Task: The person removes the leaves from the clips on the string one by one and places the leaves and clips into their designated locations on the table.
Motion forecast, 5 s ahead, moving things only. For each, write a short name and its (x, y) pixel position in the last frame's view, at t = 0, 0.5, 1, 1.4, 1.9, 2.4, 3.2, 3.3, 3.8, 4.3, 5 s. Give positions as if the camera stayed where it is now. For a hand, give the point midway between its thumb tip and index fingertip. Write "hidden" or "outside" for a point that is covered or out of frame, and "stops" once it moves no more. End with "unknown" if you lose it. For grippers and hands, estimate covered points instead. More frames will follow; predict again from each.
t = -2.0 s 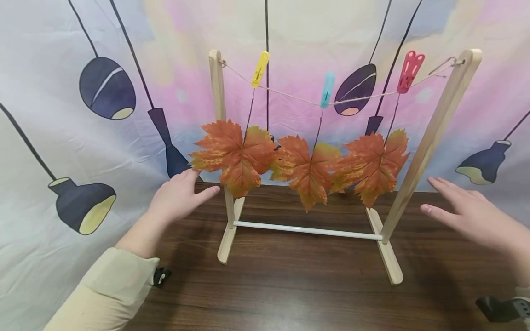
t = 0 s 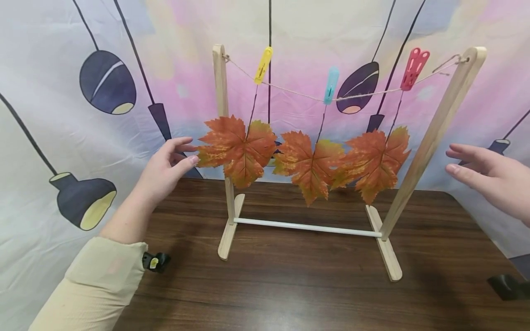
orange maple leaf: (241, 151) (241, 151) (241, 151) (241, 151) (241, 151) (241, 151) (241, 151) (241, 151) (241, 151) (248, 157) (250, 162)
left hand: (187, 147) (185, 144) (186, 133) (197, 130) (214, 125) (227, 117) (246, 113) (247, 112) (250, 110) (253, 110) (249, 112)
right hand: (445, 154) (445, 149) (425, 146) (413, 143) (395, 138) (380, 132) (344, 125) (339, 125) (332, 118) (317, 111) (300, 90)

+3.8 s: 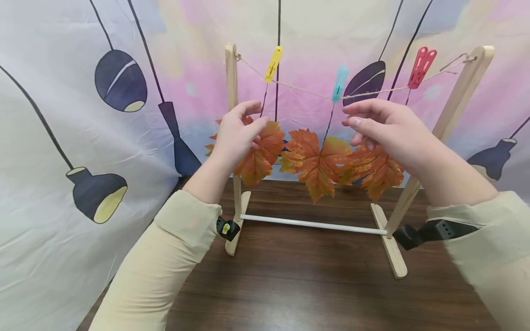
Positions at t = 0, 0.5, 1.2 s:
right hand: (340, 116) (326, 109) (310, 89)

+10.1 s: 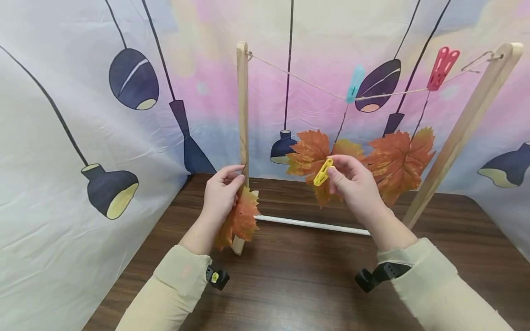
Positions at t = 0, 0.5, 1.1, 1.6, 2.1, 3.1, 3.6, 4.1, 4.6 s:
orange maple leaf: (239, 218) (236, 225) (233, 232) (229, 239) (223, 245) (216, 253) (215, 256) stops
yellow clothespin: (323, 173) (316, 183) (316, 200) (318, 203) (315, 209) (321, 220) (327, 226) (335, 232) (342, 243)
left hand: (237, 170) (234, 178) (231, 187) (228, 194) (223, 201) (217, 210) (217, 215) stops
right hand: (322, 165) (315, 174) (313, 192) (315, 197) (313, 204) (319, 215) (326, 223) (333, 230) (342, 241)

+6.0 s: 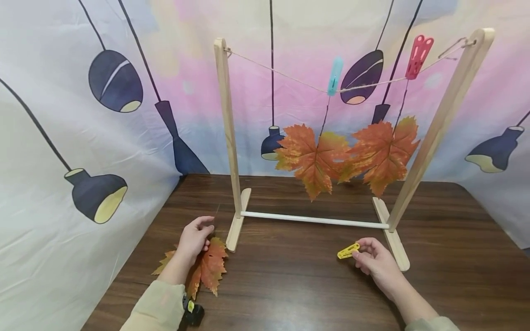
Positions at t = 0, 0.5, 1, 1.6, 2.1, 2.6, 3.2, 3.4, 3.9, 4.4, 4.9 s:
yellow clothespin: (348, 251) (350, 253) (351, 257) (356, 260) (364, 264) (370, 267) (371, 275) stops
left hand: (206, 223) (207, 225) (208, 226) (208, 224) (208, 224) (210, 223) (212, 215) (214, 212) (218, 212) (222, 210) (227, 207)
right hand: (348, 250) (351, 253) (352, 256) (357, 260) (366, 265) (374, 270) (376, 276) (375, 277) (374, 281) (374, 278) (376, 275)

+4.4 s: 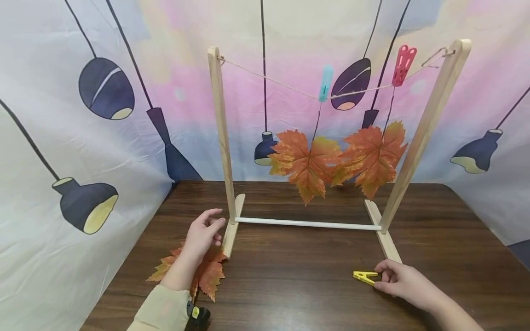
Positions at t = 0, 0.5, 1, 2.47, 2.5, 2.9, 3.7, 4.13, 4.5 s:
left hand: (217, 215) (221, 212) (225, 210) (237, 211) (237, 211) (239, 209) (243, 204) (247, 206) (249, 203)
right hand: (368, 279) (370, 277) (374, 269) (375, 246) (375, 245) (377, 240) (377, 233) (382, 229) (379, 220)

